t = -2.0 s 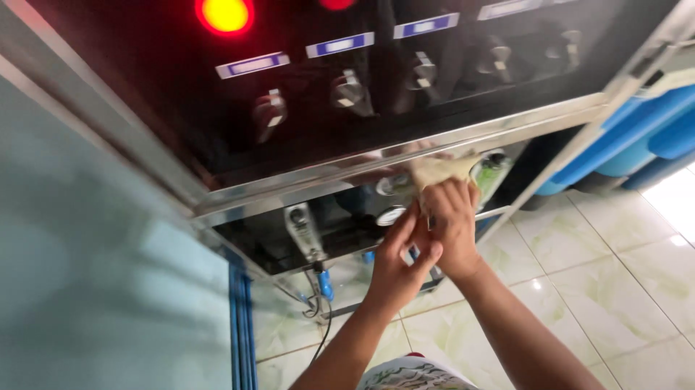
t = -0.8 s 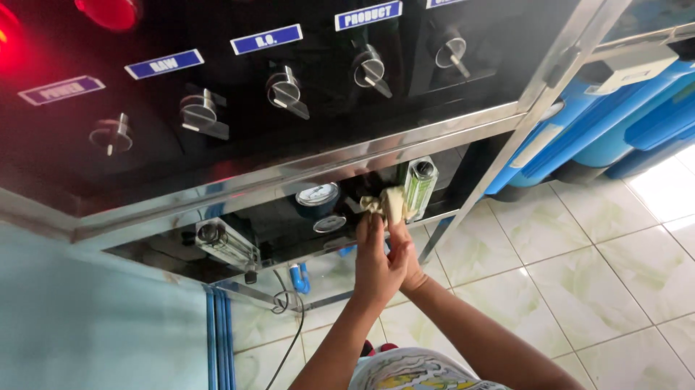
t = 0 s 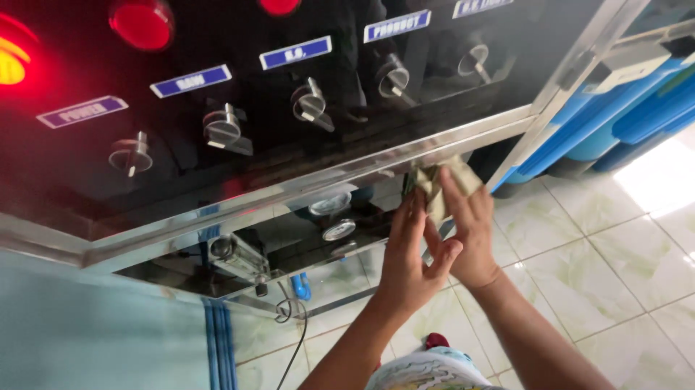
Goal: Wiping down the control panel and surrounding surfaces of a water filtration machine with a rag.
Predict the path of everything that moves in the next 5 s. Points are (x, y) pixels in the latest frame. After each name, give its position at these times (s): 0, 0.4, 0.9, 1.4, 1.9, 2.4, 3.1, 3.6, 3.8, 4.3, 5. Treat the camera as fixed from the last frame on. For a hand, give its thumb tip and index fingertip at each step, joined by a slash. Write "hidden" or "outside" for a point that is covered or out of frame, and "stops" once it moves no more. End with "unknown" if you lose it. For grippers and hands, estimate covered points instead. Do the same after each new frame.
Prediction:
pale yellow rag: (445, 184) (469, 205) (468, 189) (559, 155) (490, 205) (645, 35) (485, 205) (524, 160) (483, 205) (521, 161) (451, 203)
left hand: (459, 246)/(423, 196) (495, 248)/(459, 215) (487, 224)/(459, 202) (579, 217)/(525, 165) (523, 242)/(489, 199) (650, 150)/(618, 76) (505, 251)/(494, 210) (527, 218)/(505, 173) (508, 253)/(479, 207) (537, 220)/(494, 168) (474, 273)/(443, 222)
right hand: (426, 219)/(445, 172) (458, 232)/(475, 188) (460, 224)/(453, 192) (503, 205)/(567, 153) (471, 232)/(475, 201) (534, 100)/(556, 60) (458, 233)/(463, 212) (462, 202)/(472, 173) (451, 239)/(450, 213) (470, 211)/(472, 169) (425, 238)/(428, 218)

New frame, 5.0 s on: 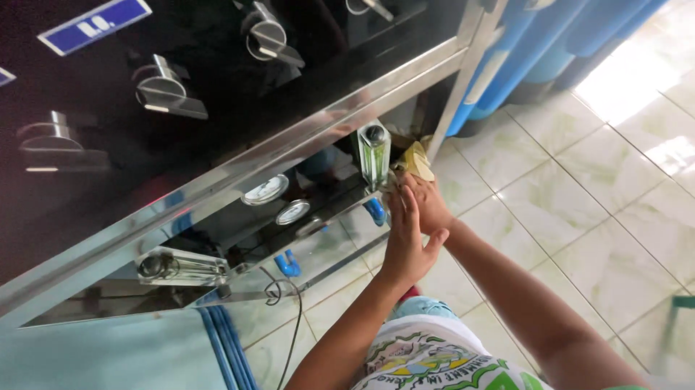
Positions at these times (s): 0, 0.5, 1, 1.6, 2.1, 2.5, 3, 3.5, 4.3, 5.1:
pale yellow rag: (414, 165) (400, 185) (298, 244) (246, 278) (344, 214) (295, 247) (244, 308) outside (259, 161) (83, 275)
left hand: (447, 234)/(407, 189) (412, 250)/(382, 215) (308, 308)/(293, 263) (265, 341)/(247, 299) (361, 268)/(352, 230) (300, 313)/(281, 262) (245, 373)/(225, 323) outside (335, 270)/(316, 194) (48, 335)/outside
right hand: (395, 206)/(394, 184) (377, 218)/(373, 199) (282, 276)/(276, 259) (237, 310)/(229, 299) (333, 241)/(322, 223) (297, 274)/(281, 256) (244, 327)/(230, 309) outside (297, 201)/(269, 156) (107, 322)/(4, 301)

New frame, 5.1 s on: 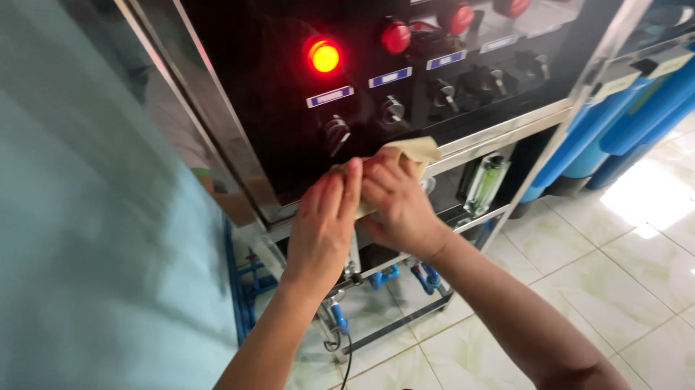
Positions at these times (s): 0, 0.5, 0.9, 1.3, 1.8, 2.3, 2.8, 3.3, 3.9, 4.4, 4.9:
pale yellow rag: (396, 165) (389, 162) (515, 116) (579, 91) (457, 141) (248, 72) (246, 126) (308, 195) (641, 134) outside outside
left hand: (348, 208)/(354, 160) (353, 201)/(352, 162) (493, 149)/(492, 109) (548, 123)/(554, 88) (414, 183)/(416, 143) (243, 139)/(245, 97) (221, 172)/(198, 135) (304, 237)/(286, 203) (589, 175)/(617, 132) outside outside
right hand: (365, 217)/(348, 175) (373, 213)/(350, 183) (492, 168)/(479, 133) (543, 138)/(539, 107) (421, 199)/(410, 162) (270, 154)/(231, 104) (248, 192)/(212, 141) (318, 239)/(296, 210) (616, 179)/(615, 145) outside outside

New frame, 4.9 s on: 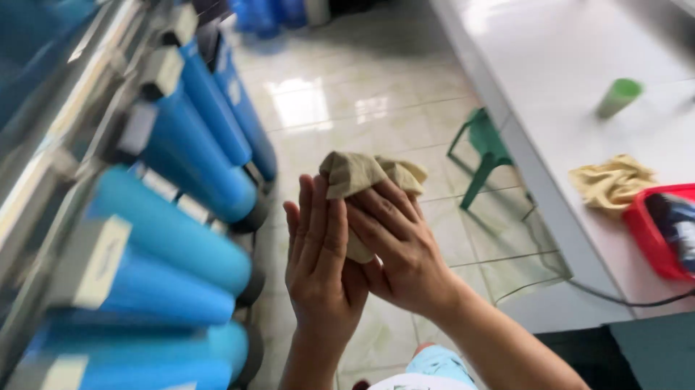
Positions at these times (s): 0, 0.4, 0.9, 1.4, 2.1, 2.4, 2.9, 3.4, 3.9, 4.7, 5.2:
pale yellow rag: (364, 182) (508, 41) outside (520, 16) outside outside (493, 4) outside outside outside outside
left hand: (357, 235)/(337, 190) (476, 78)/(487, 35) outside (503, 35)/(509, 21) outside outside (465, 9)/(482, 5) outside outside outside outside
right hand: (349, 247)/(340, 198) (488, 84)/(486, 49) (505, 0)/outside (507, 28)/(513, 15) outside outside (479, 14)/(488, 7) outside outside outside outside

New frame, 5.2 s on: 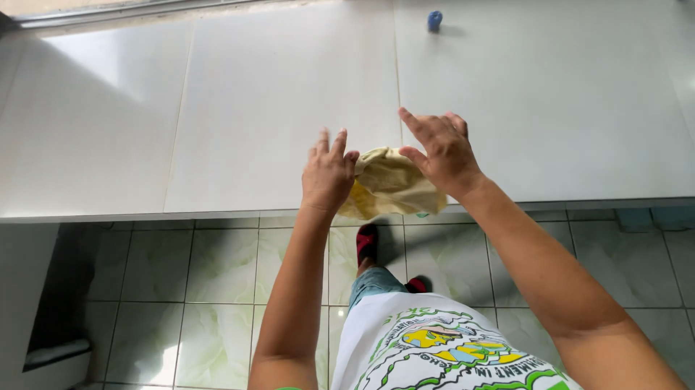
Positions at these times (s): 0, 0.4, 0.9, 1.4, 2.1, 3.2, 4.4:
pale yellow rag: (389, 186) (351, 123) outside (341, 57) (301, 173) (273, 24) (170, 177)
left hand: (355, 161)/(354, 147) (364, 150)/(357, 124) (353, 12)/outside (338, 74)/(346, 66) (309, 197)/(305, 171) (269, 45)/(276, 31) (170, 199)/(160, 183)
right hand: (397, 161)/(394, 127) (367, 152)/(361, 125) (356, 18)/outside (355, 78)/(352, 66) (317, 196)/(311, 173) (283, 44)/(277, 29) (196, 208)/(185, 184)

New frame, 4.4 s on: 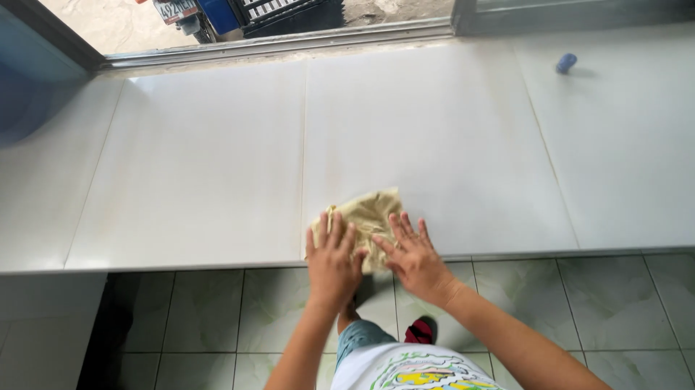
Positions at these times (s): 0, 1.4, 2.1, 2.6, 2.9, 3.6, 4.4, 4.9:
pale yellow rag: (361, 225) (331, 116) (294, 246) (288, 146) (290, 76) (275, 95) (229, 240) (242, 133)
left hand: (366, 251)/(355, 232) (328, 137)/(330, 121) (290, 273)/(293, 247) (285, 164)/(280, 140) (287, 88)/(285, 69) (269, 115)/(274, 102) (226, 268)/(229, 244) (241, 151)/(238, 130)
right hand: (387, 259)/(376, 233) (339, 133)/(334, 116) (308, 271)/(300, 251) (289, 164)/(286, 143) (291, 90)/(292, 72) (279, 116)/(275, 101) (230, 266)/(223, 249) (241, 151)/(240, 130)

